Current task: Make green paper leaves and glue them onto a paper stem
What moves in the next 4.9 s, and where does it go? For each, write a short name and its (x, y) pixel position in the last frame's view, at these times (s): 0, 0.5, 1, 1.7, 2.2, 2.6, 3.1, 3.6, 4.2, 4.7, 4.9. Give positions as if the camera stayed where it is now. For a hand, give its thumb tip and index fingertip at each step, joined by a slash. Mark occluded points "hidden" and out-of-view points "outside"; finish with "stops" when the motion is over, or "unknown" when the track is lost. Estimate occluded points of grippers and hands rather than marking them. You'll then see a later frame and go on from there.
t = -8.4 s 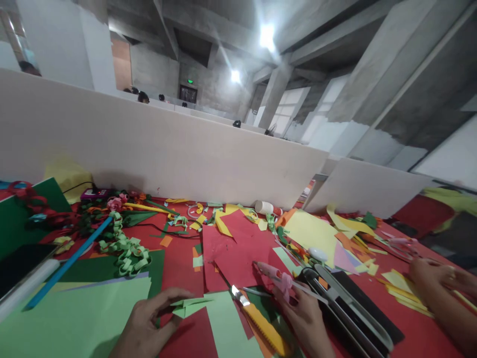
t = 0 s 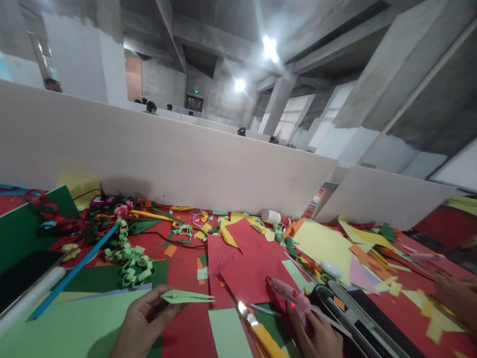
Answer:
folded light green paper leaf: (185, 296) (185, 296) (191, 306) (193, 312) (193, 308) (195, 308) (198, 316) (200, 316) (197, 310) (179, 289) (183, 290)
left hand: (181, 300)/(179, 292) (179, 300)/(180, 293) (189, 311)/(186, 306) (190, 313)/(189, 307) (183, 301)/(188, 304) (182, 304)/(187, 305) (184, 311)/(189, 311) (186, 314)/(189, 316) (187, 311)/(190, 311) (175, 288)/(178, 292) (177, 292)/(179, 293)

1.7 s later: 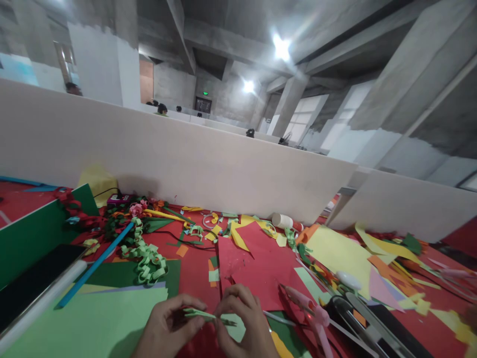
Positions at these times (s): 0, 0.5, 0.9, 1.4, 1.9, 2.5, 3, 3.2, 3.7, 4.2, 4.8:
folded light green paper leaf: (207, 315) (208, 312) (210, 312) (213, 320) (215, 320) (211, 313) (193, 291) (197, 293) (201, 301) (202, 312) (200, 309)
left hand: (206, 317)/(204, 310) (198, 304)/(201, 306) (197, 306)/(201, 308) (200, 314)/(203, 314) (201, 317)/(203, 320) (202, 314)/(204, 314) (190, 290)/(192, 294) (192, 294)/(192, 295) (196, 302)/(197, 302) (199, 308)/(201, 315) (194, 313)/(199, 311)
right hand: (223, 320)/(214, 316) (228, 320)/(226, 321) (229, 317)/(227, 320) (221, 325)/(220, 316) (223, 319)/(219, 320) (214, 310)/(218, 322) (217, 306)/(215, 289) (219, 297)/(218, 287) (225, 298)/(223, 298) (214, 307)/(212, 315) (216, 304)/(215, 312)

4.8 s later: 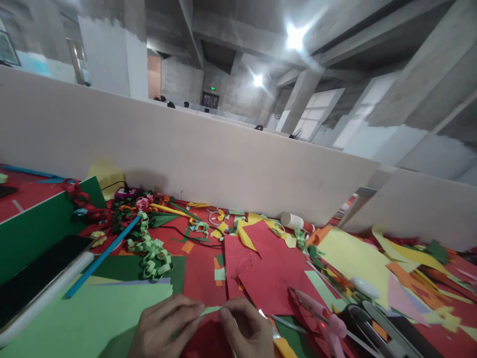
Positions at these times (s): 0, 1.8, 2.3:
folded light green paper leaf: (206, 311) (200, 324) (196, 320)
left hand: (200, 315)/(205, 314) (199, 325)/(207, 301) (200, 320)/(208, 319)
right hand: (223, 307)/(221, 314) (220, 315)/(218, 319) (220, 323)/(220, 325)

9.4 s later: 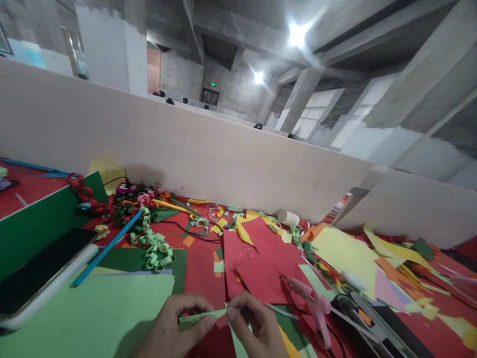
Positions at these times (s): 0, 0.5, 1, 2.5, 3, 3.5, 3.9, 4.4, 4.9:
folded light green paper leaf: (203, 316) (205, 314) (205, 315) (199, 275) (192, 267) (187, 265) (186, 260) (187, 261) (195, 273)
left hand: (208, 316)/(205, 308) (213, 313)/(216, 322) (213, 314)/(217, 319) (199, 279)/(197, 281) (198, 273)/(191, 274) (194, 266)/(186, 268) (189, 268)/(179, 264) (191, 269)/(188, 267) (197, 272)/(190, 274)
right hand: (229, 305)/(226, 315) (223, 314)/(219, 317) (219, 320)/(217, 313) (229, 273)/(227, 292) (257, 262)/(253, 244) (222, 279)/(219, 293) (272, 231)/(262, 217) (219, 258)/(215, 249) (198, 276)/(200, 291)

